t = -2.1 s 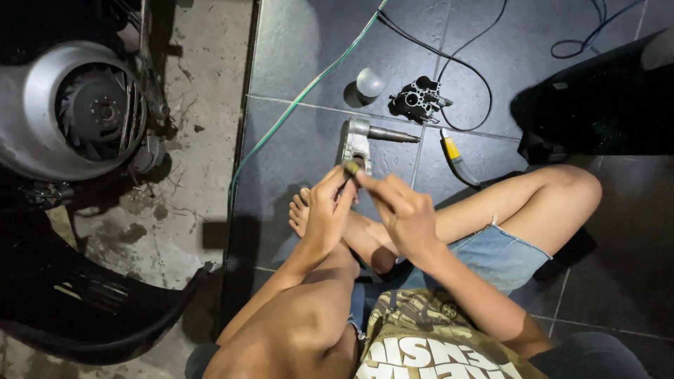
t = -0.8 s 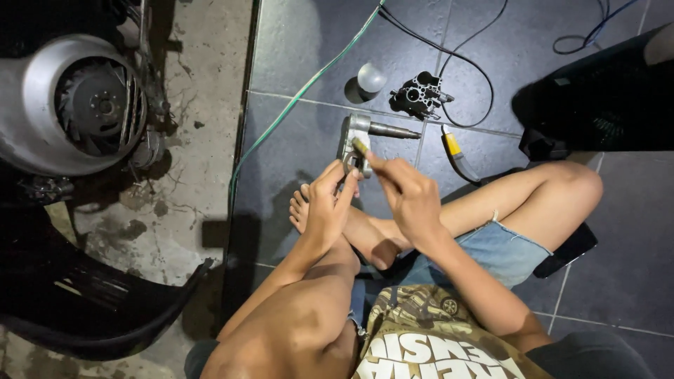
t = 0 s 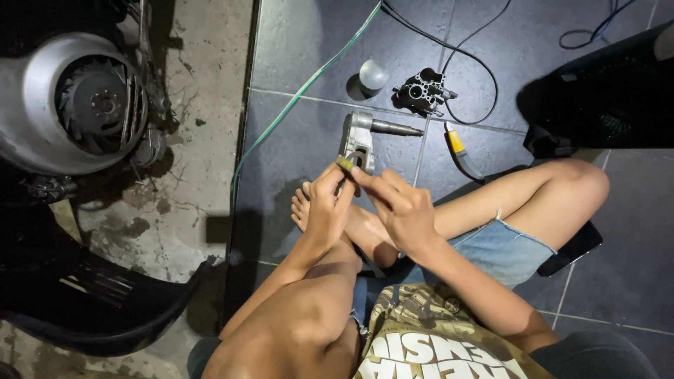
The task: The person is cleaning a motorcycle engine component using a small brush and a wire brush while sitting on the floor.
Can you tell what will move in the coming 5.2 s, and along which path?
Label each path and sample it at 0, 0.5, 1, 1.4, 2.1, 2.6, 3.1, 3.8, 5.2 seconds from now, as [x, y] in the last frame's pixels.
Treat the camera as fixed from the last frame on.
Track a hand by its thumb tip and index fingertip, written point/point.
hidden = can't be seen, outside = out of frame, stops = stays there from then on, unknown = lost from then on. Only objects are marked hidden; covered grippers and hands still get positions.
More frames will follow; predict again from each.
small yellow-handled wire brush: [345, 164] [352, 161] [363, 144] [402, 138] [407, 148] [414, 134] [364, 158] [394, 147] [350, 163]
small round metal washer: [347, 175] [348, 173] [352, 166] [364, 165] [376, 178] [371, 170] [354, 169] [363, 162] [347, 172]
left hand: [356, 174]/[356, 188] [358, 173]/[361, 190] [357, 173]/[359, 190] [366, 174]/[370, 191] [374, 183]/[372, 192] [367, 180]/[366, 195] [361, 171]/[358, 187] [361, 168]/[357, 180] [354, 176]/[360, 178]
right hand: [366, 187]/[356, 182] [375, 183]/[360, 178] [379, 170]/[370, 163] [406, 149]/[409, 126] [386, 175]/[411, 126] [421, 146]/[418, 121] [382, 186]/[368, 175] [403, 163]/[395, 146] [371, 185]/[357, 174]

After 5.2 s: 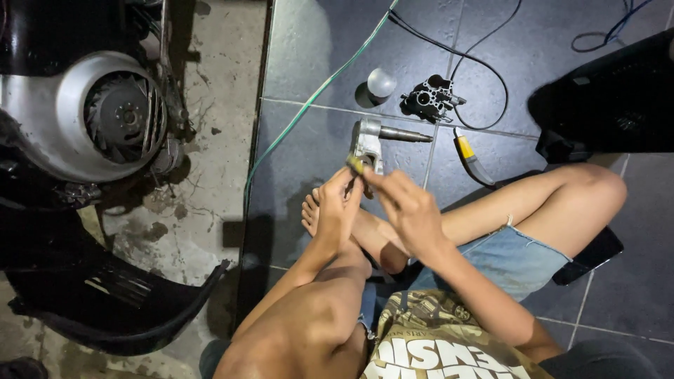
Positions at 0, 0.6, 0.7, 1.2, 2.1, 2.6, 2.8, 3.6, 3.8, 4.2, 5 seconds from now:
small yellow-handled wire brush: [357, 165] [367, 151] [352, 173] [353, 169] [352, 171] [353, 171] [351, 167] [361, 155] [363, 153] [350, 170] [371, 148]
left hand: [362, 178]/[368, 181] [366, 179]/[370, 195] [360, 181]/[362, 191] [360, 181]/[360, 183] [360, 181]/[359, 190] [358, 180]/[360, 189] [357, 180]/[359, 187] [362, 176]/[369, 193] [360, 174]/[363, 191] [360, 180]/[361, 182] [365, 179]/[367, 190]
right hand: [378, 188]/[365, 176] [387, 175]/[376, 166] [374, 199]/[363, 190] [374, 197]/[362, 184] [375, 193]/[358, 183] [373, 192]/[361, 183] [372, 192]/[360, 181] [379, 179]/[371, 173] [377, 182]/[367, 174] [371, 193]/[357, 183] [388, 171]/[380, 165]

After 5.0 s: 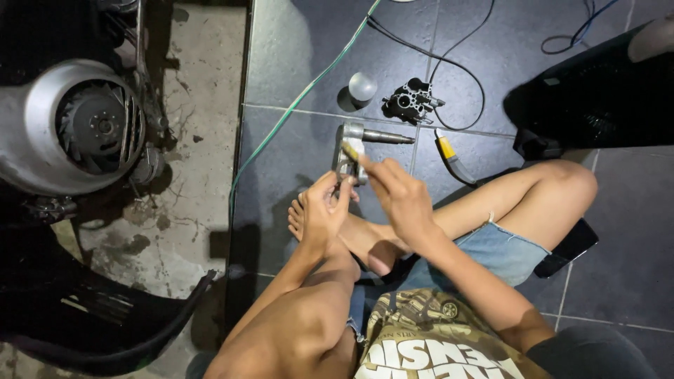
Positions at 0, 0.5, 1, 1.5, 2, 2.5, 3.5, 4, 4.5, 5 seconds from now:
small yellow-handled wire brush: [352, 153] [349, 164] [337, 173] [340, 171] [331, 176] [337, 167] [339, 167] [344, 158] [346, 163] [349, 163]
small round metal washer: [342, 176] [340, 179] [334, 184] [336, 183] [331, 187] [333, 179] [337, 179] stops
right hand: [370, 174]/[362, 168] [366, 186]/[357, 178] [359, 194]/[346, 184] [358, 194]/[347, 184] [350, 198]/[342, 192] [354, 190]/[346, 183] [360, 187]/[350, 183] [359, 179]/[351, 172] [364, 184]/[354, 177] [362, 184]/[357, 181]

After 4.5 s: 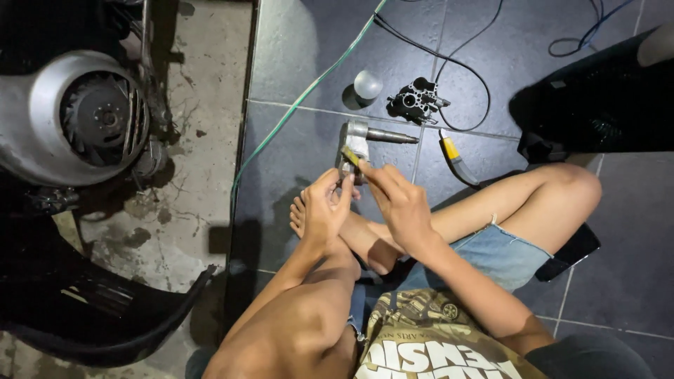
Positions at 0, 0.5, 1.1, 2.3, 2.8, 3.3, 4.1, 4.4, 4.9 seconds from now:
small yellow-handled wire brush: [352, 157] [354, 157] [352, 165] [362, 158] [355, 170] [355, 175] [364, 160] [359, 169] [353, 174]
small round metal washer: [344, 174] [345, 173] [345, 175] [356, 175] [350, 179] [353, 184] [355, 175] [353, 178] [354, 184]
left hand: [350, 180]/[353, 192] [350, 177]/[354, 193] [351, 181]/[353, 190] [358, 186]/[357, 198] stops
right hand: [369, 179]/[359, 171] [367, 178]/[362, 175] [368, 183]/[363, 183] [379, 178]/[371, 172] [374, 190]/[366, 184] [372, 194]/[364, 188] [379, 179]/[372, 173] [376, 188]/[369, 183] [374, 195]/[364, 188]

